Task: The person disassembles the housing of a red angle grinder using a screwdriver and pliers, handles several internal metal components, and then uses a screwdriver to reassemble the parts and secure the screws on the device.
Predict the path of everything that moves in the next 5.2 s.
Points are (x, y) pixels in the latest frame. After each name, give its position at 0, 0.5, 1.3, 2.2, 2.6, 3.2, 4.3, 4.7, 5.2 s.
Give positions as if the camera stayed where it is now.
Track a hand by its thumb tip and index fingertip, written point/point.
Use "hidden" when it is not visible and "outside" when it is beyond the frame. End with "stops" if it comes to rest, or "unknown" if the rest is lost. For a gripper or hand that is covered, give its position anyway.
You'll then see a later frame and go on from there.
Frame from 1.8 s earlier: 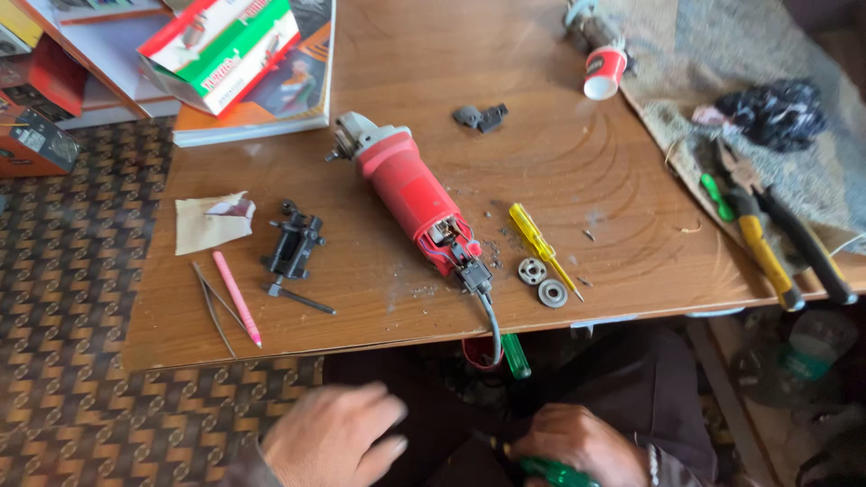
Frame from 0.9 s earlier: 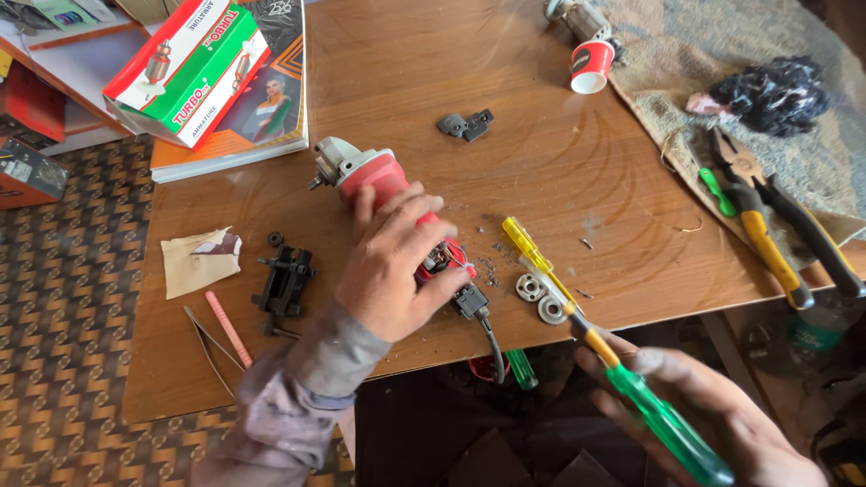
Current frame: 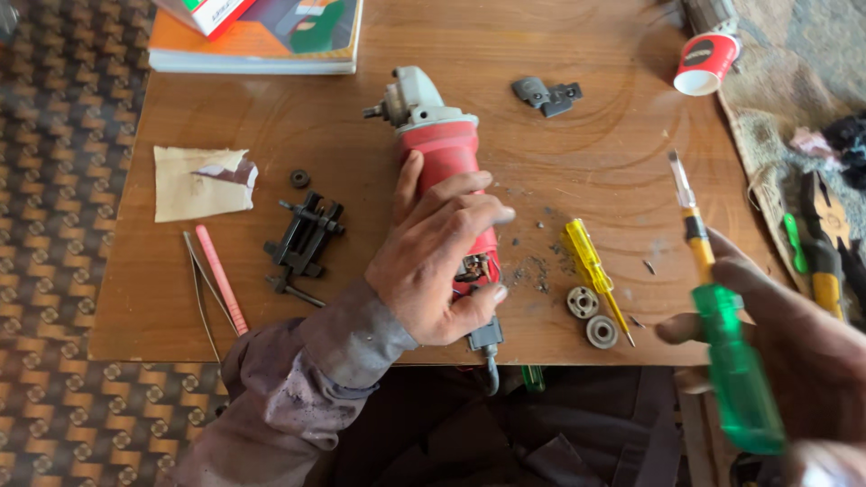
red angle grinder: (448, 189) (449, 191) (452, 179) (447, 177) (444, 179) (451, 175) (503, 183) (492, 181) (491, 178)
green-handled screwdriver: (717, 304) (812, 276) (636, 222) (647, 230) (647, 217) (692, 187) (788, 360) (600, 359) (578, 340)
left hand: (497, 287)/(500, 213) (504, 292)/(511, 214) (508, 288)/(503, 247) (508, 295)/(509, 248) (499, 287)/(502, 255) (494, 285)/(484, 250) (504, 289)/(488, 270) (482, 274)/(470, 263) (474, 273)/(472, 276)
right hand: (785, 419)/(719, 272) (765, 290)/(765, 239) (732, 231)/(623, 222) (758, 246)/(647, 229) (759, 219)/(641, 221) (788, 199)/(697, 191) outside/(791, 339) (607, 393)/(608, 337) (589, 376)/(577, 322)

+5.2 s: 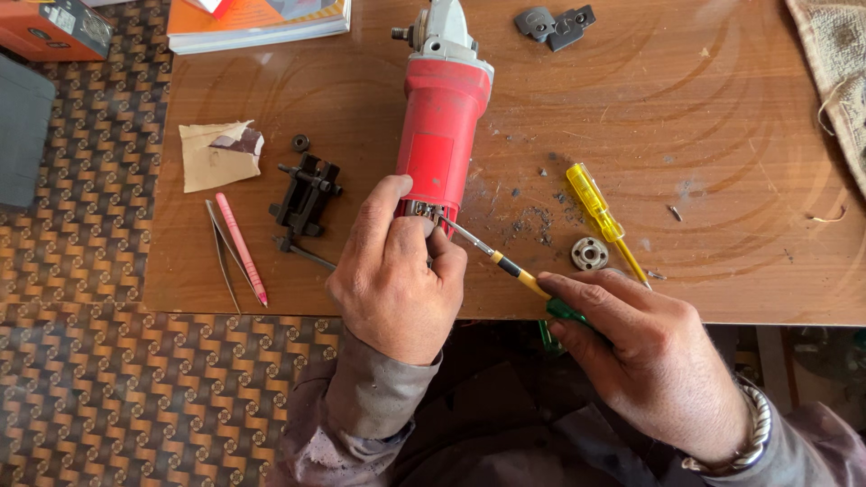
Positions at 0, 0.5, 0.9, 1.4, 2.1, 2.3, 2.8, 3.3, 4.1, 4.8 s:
green-handled screwdriver: (548, 295) (551, 300) (560, 287) (562, 257) (565, 248) (562, 257) (553, 241) (538, 240) (557, 186) (577, 267)
yellow tester screwdriver: (608, 223) (608, 223) (608, 223) (585, 209) (575, 214) (582, 215) stops
left hand: (432, 229)/(422, 232) (429, 229)/(420, 227) (430, 231)/(422, 226) (428, 233)/(425, 227) (426, 231)/(423, 228) (433, 229)/(420, 222) (427, 231)/(418, 232) (426, 234)/(414, 234) (426, 240)/(410, 238) (425, 235)/(405, 240)
right hand: (559, 332)/(545, 276) (559, 327)/(547, 286) (574, 318)/(553, 275) (592, 292)/(560, 246) (588, 279)/(565, 241) (586, 288)/(561, 245) (573, 274)/(554, 224) (577, 273)/(545, 230) (586, 211)/(549, 192) (593, 296)/(581, 247)

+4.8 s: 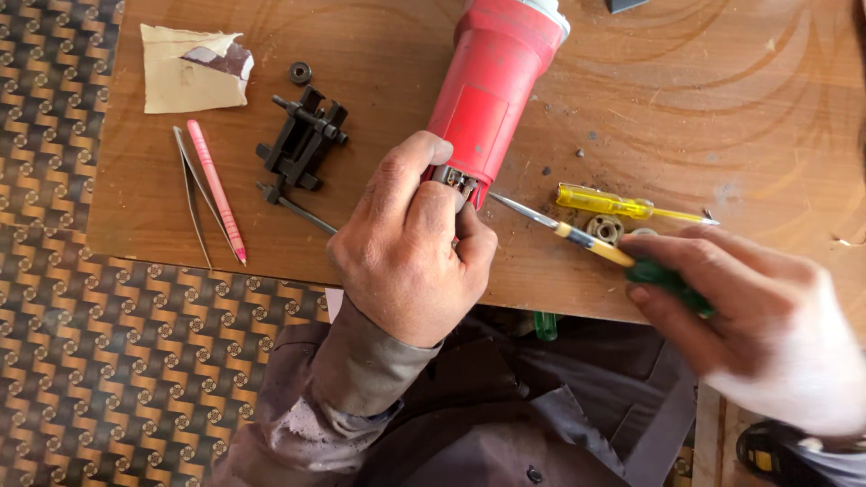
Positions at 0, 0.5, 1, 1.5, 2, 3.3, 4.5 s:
red angle grinder: (490, 87) (492, 88) (508, 89) (505, 87) (510, 91) (511, 107) (495, 108)
green-handled screwdriver: (622, 260) (590, 266) (589, 281) (586, 274) (595, 239) (674, 333) (625, 335)
left hand: (463, 204)/(445, 209) (461, 200)/(445, 209) (468, 196)/(463, 201) (466, 196)/(459, 196) (466, 198)/(459, 205) (504, 267)/(509, 284) (483, 243)/(470, 252)
right hand: (635, 292)/(631, 238) (600, 299)/(599, 249) (606, 323)/(601, 263) (604, 317)/(597, 256) (645, 262)/(613, 223) (669, 348)/(704, 310) (623, 361)/(642, 319)

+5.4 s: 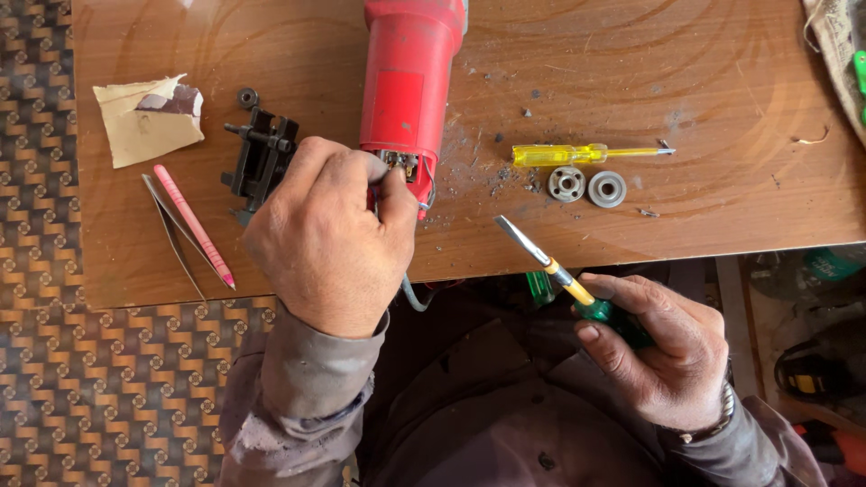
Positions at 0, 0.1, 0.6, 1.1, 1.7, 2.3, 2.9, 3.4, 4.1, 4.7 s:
red angle grinder: (409, 81) (409, 81) (416, 81) (429, 91) (429, 91) (425, 80) (443, 99) (459, 106) (470, 108) (469, 110)
green-handled screwdriver: (582, 295) (581, 298) (575, 305) (572, 308) (579, 307) (581, 310) (590, 308) (587, 306) (576, 292) (552, 303)
small carbon brush: hidden hidden (392, 162) (359, 145) (325, 95) stops
left hand: (391, 174)/(378, 180) (388, 171)/(375, 180) (392, 173)/(375, 171) (355, 152)/(343, 158) (267, 89)/(275, 92) (441, 217)/(364, 135) (441, 237)/(474, 198) (522, 259)/(496, 242) (457, 242)/(421, 206) (458, 213)/(484, 186)
right hand: (584, 322)/(592, 279) (582, 326)/(591, 283) (577, 330)/(586, 288) (575, 335)/(581, 290) (580, 336)/(590, 292) (580, 338)/(586, 295) (587, 335)/(598, 293) (586, 336)/(597, 291) (584, 321)/(580, 278) (566, 322)/(538, 292)

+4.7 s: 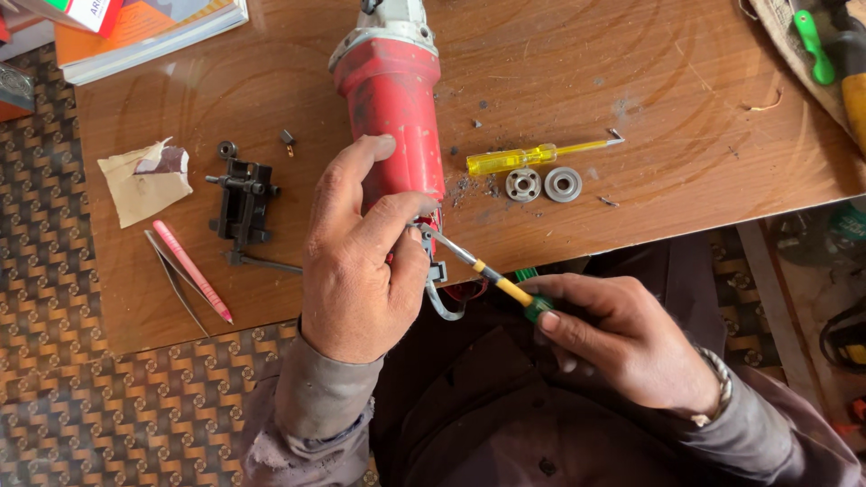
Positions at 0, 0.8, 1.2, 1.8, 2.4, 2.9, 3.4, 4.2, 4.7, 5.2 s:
red angle grinder: (395, 133) (387, 130) (391, 129) (372, 134) (376, 132) (375, 136) (372, 136) (381, 136) (401, 130) (401, 130)
green-handled screwdriver: (528, 302) (494, 309) (488, 308) (546, 299) (513, 302) (487, 323) (474, 332) (458, 333) (496, 335) (519, 337)
small carbon brush: hidden hidden hidden hidden hidden hidden hidden (407, 223) (284, 155) (305, 163)
left hand: (407, 227)/(424, 199) (442, 246)/(429, 202) (441, 243)/(426, 201) (407, 233)/(386, 199) (393, 217)/(376, 210) (395, 222)/(377, 212) (392, 223)/(375, 214) (401, 229)/(387, 226) (266, 160)/(263, 155) (255, 159)/(252, 153)
right hand: (541, 319)/(515, 293) (521, 315)/(486, 304) (501, 318)/(481, 309) (549, 317)/(527, 302) (515, 327)/(507, 282) (495, 364)/(478, 315) (477, 393)/(457, 316) (460, 372)/(447, 337) (485, 373)/(488, 344) (508, 376)/(509, 340)

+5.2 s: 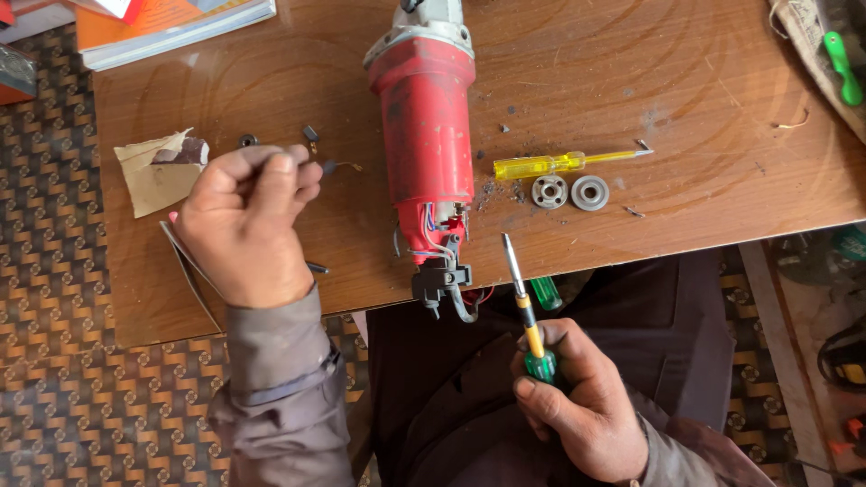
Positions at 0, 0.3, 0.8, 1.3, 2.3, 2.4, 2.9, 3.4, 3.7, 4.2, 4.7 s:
red angle grinder: (426, 133) (426, 133) (426, 133) (426, 133) (429, 134) (427, 135) (417, 139) (394, 143) (379, 145) (366, 139) (365, 139)
green-handled screwdriver: (534, 346) (546, 342) (557, 339) (562, 339) (561, 330) (561, 330) (562, 318) (601, 323) (711, 328) (572, 179) (490, 215)
small carbon brush: (329, 166) (340, 173) (284, 156) (283, 154) (307, 166) stops
left hand: (281, 161)/(278, 154) (300, 169)/(289, 157) (277, 171)/(272, 140) (260, 158)/(275, 144) (482, 244)/(390, 144) (464, 242)/(392, 152) (442, 241)/(403, 170) (413, 252)/(369, 197) (401, 251)/(380, 241) (407, 243)/(380, 247) (403, 238)/(377, 245)
right hand: (523, 385)/(524, 349) (533, 384)/(537, 346) (545, 377)/(548, 340) (551, 379)/(552, 341) (551, 371)/(552, 338) (552, 372)/(551, 336) (556, 363)/(553, 316) (645, 361)/(594, 317) (699, 376)/(696, 308) (644, 199)/(552, 184) (574, 246)/(459, 211)

